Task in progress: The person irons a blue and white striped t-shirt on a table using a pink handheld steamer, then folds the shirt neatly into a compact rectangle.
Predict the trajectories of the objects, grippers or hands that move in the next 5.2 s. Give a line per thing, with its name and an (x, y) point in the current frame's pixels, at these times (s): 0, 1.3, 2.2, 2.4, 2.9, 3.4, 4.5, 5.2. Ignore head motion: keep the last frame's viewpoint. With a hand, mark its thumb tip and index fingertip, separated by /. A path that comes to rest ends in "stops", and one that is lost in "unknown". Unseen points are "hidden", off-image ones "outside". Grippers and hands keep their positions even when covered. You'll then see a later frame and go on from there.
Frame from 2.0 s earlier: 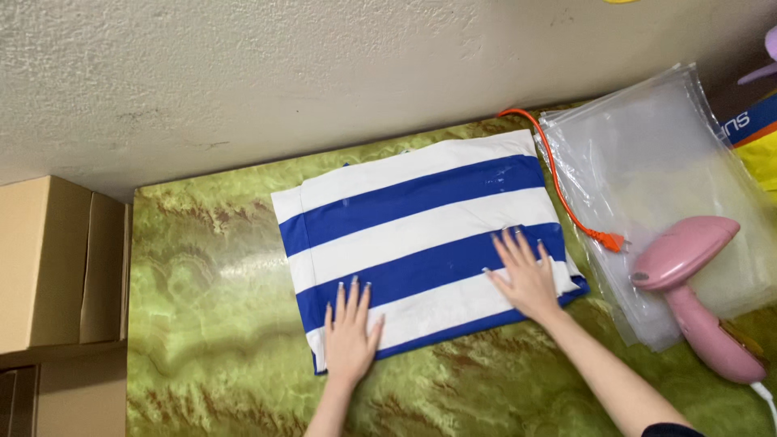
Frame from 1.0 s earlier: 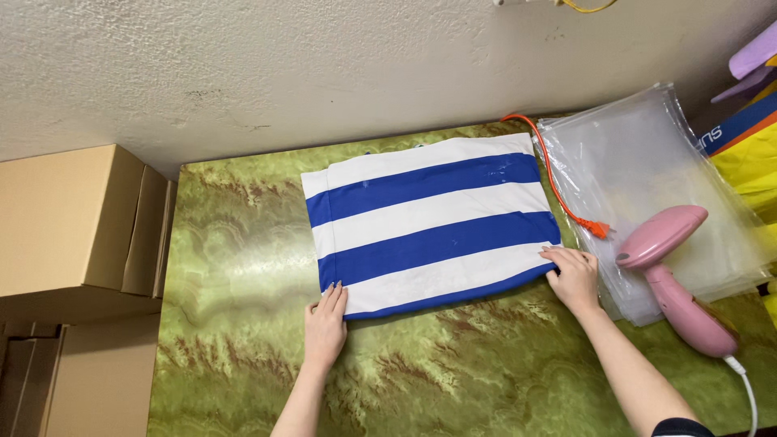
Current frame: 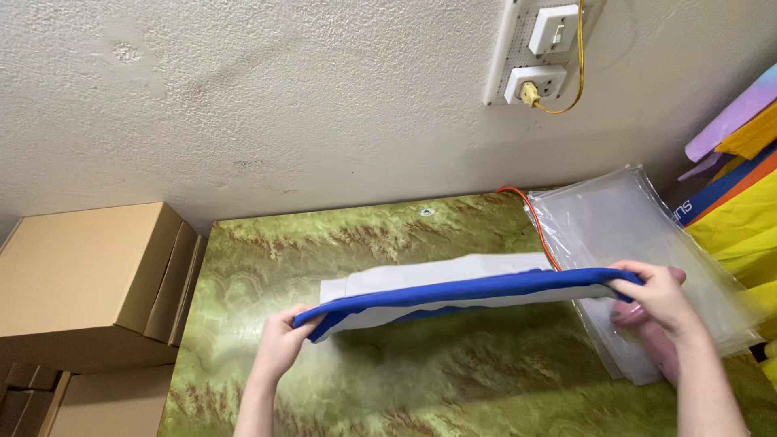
blue and white striped t-shirt: (455, 291) (441, 323) (445, 325) (432, 327) (424, 322) (422, 310) (432, 329) (451, 373)
left hand: (322, 317)/(330, 315) (375, 281)/(364, 261) (343, 302)/(334, 306) (331, 330)/(323, 339) (308, 367)/(303, 372) (348, 381)/(345, 394) (364, 430)/(372, 407) outside
right hand: (609, 284)/(603, 276) (484, 266)/(496, 246) (475, 305)/(509, 290) (460, 292)/(485, 270) (433, 289)/(460, 269) (435, 307)/(450, 277) (517, 421)/(497, 387) (562, 423)/(575, 422)

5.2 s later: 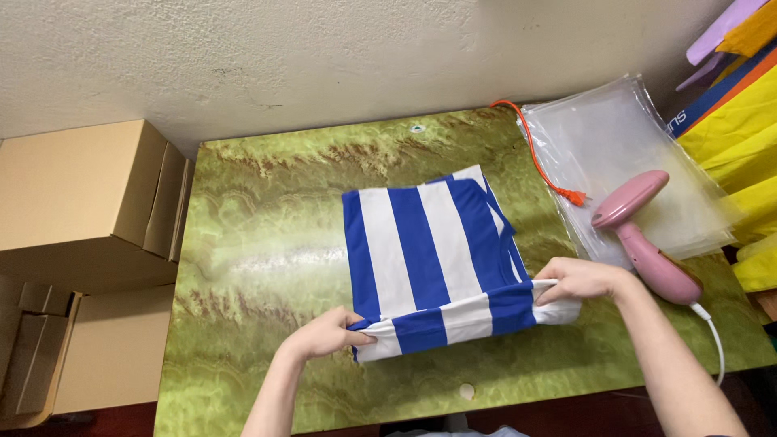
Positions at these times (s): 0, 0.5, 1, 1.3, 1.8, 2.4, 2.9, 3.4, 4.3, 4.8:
blue and white striped t-shirt: (437, 267) (436, 273) (431, 271) (431, 271) (434, 252) (423, 237) (425, 248) (423, 218) (419, 209) (419, 209)
left hand: (373, 342)/(348, 339) (353, 240)/(333, 221) (389, 259)/(383, 233) (363, 248)/(348, 226) (364, 261)/(349, 264) (358, 287)/(377, 259) (378, 300)/(390, 282) (379, 224)/(352, 213) (408, 217)/(391, 201) (378, 217)/(364, 201)
right hand: (538, 306)/(550, 304) (479, 203)/(488, 184) (445, 247)/(449, 218) (480, 248)/(495, 222) (446, 254)/(444, 215) (501, 274)/(486, 243) (485, 279)/(462, 269) (471, 203)/(492, 189) (462, 200)/(483, 177) (435, 206)/(449, 186)

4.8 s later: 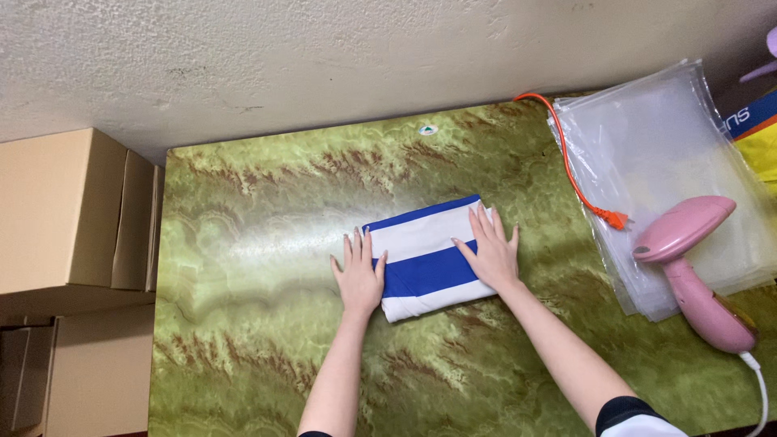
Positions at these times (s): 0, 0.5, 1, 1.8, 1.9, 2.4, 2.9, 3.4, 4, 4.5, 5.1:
blue and white striped t-shirt: (431, 257) (435, 258) (435, 261) (435, 260) (434, 259) (429, 259) (430, 258) (425, 258) (426, 258) (428, 263) (412, 286)
left hand: (386, 254)/(368, 232) (394, 291)/(378, 303) (372, 296)/(371, 312) (367, 266)/(369, 277) (366, 258)/(367, 271) (358, 238)/(359, 251) (372, 225)/(364, 241) (348, 232)/(341, 233) (406, 258)/(386, 232) (365, 293)/(356, 304) (375, 311)/(359, 313)
right hand: (454, 239)/(469, 211) (479, 236)/(505, 235) (484, 242)/(503, 251) (482, 242)/(505, 253) (482, 241)/(504, 252) (461, 227)/(481, 207) (459, 226)/(479, 205) (460, 226)/(479, 207) (438, 245)/(454, 214) (464, 240)/(489, 221) (464, 313)/(486, 315)

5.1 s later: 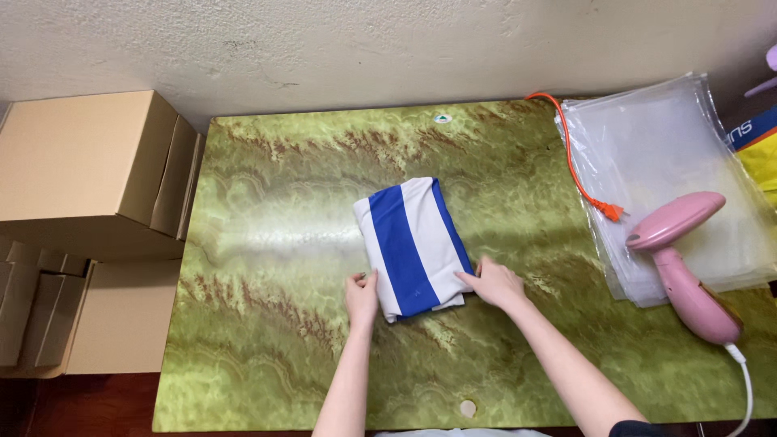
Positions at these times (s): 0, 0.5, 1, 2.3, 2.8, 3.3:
blue and white striped t-shirt: (413, 249) (409, 262) (326, 251) (244, 200) (244, 200) hidden
left hand: (377, 271)/(363, 276) (391, 299)/(377, 307) (298, 282)/(288, 288) (317, 230)/(309, 220) (525, 267)/(517, 264) (629, 262)/(609, 259)
right hand: (457, 274)/(478, 281) (434, 291)/(446, 294) (342, 279)/(358, 281) (348, 224)/(357, 234) (611, 269)/(637, 262) (652, 273)/(676, 259)

